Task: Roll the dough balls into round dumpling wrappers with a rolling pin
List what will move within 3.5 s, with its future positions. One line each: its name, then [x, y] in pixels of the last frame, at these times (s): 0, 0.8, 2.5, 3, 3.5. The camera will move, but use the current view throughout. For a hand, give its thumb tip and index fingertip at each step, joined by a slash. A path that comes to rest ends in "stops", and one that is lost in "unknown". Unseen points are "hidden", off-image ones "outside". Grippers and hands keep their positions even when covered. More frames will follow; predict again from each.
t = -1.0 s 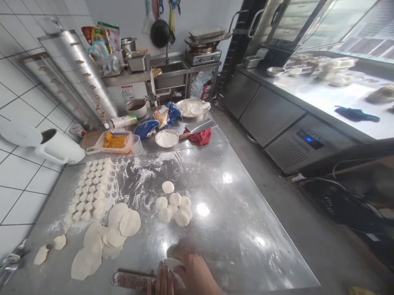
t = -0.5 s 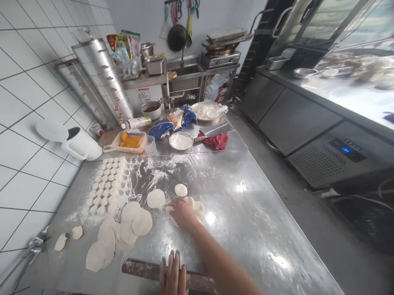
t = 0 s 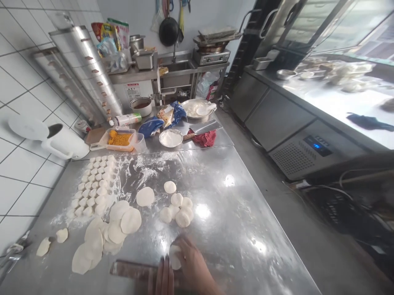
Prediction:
wooden rolling pin: [161, 275] [167, 288] hidden hidden [164, 272]
white dough piece: [168, 223] [183, 262] [161, 248] [134, 206] [134, 206]
white dough piece: [170, 187] [170, 187] [170, 187] [172, 211] [182, 259]
left hand: [180, 271]/[174, 257] [191, 279]/[187, 265] unknown

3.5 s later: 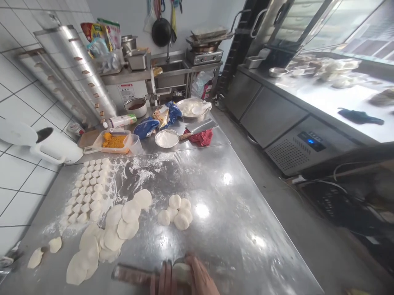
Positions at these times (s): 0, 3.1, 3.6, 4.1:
wooden rolling pin: [163, 281] [167, 256] [167, 281] hidden
white dough piece: [181, 265] [138, 213] stops
white dough piece: [175, 201] hidden hidden [185, 267]
left hand: [186, 281]/[182, 259] [187, 268]/[174, 245] [191, 274]/[185, 256] unknown
right hand: [190, 264]/[181, 259] [180, 257]/[175, 260] unknown

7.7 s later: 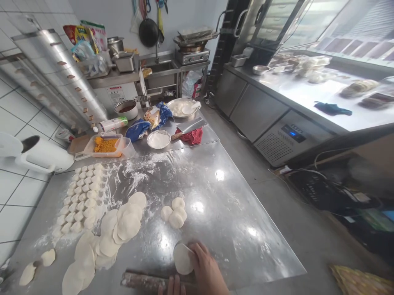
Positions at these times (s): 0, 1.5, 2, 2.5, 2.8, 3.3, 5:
wooden rolling pin: [171, 286] [162, 275] [165, 250] [168, 275] [173, 258] [173, 287] hidden
white dough piece: [183, 258] [125, 224] [125, 224] [125, 224] [125, 224] [125, 224] hidden
white dough piece: [176, 220] [175, 216] hidden hidden hidden [188, 262] [136, 217]
left hand: [188, 274]/[187, 263] [181, 269]/[172, 258] [185, 263]/[171, 239] [186, 267]/[179, 254] [192, 265]/[182, 244] [194, 275]/[192, 263] unknown
right hand: [190, 248]/[185, 253] [171, 224]/[161, 215] [177, 249]/[170, 250] unknown

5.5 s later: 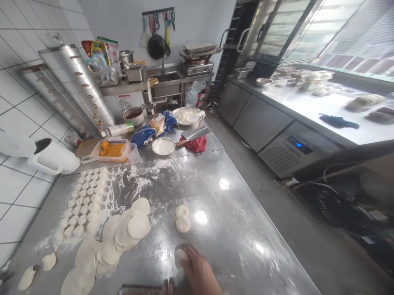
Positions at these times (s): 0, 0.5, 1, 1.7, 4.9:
wooden rolling pin: [165, 292] [171, 292] [184, 267] [189, 294] [179, 273]
white dough piece: [181, 256] [183, 274] [189, 273] [197, 272] [140, 222]
left hand: [180, 280]/[183, 275] [183, 281]/[185, 274] [195, 278]/[187, 251] [203, 292]/[206, 273] [200, 287]/[189, 257]
right hand: [186, 259]/[177, 252] [188, 263]/[181, 263] [194, 260]/[186, 260] [206, 262]/[197, 261] unknown

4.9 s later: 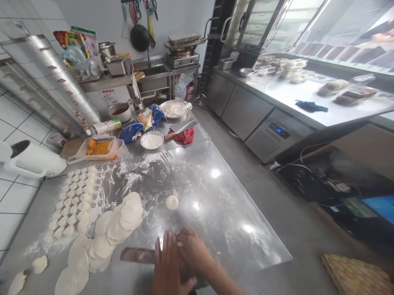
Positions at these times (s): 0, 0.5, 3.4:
wooden rolling pin: [169, 259] [165, 287] [172, 253]
white dough piece: hidden [184, 262] [127, 207]
left hand: [190, 269]/[178, 243] [187, 272]/[188, 264] [193, 266]/[183, 238]

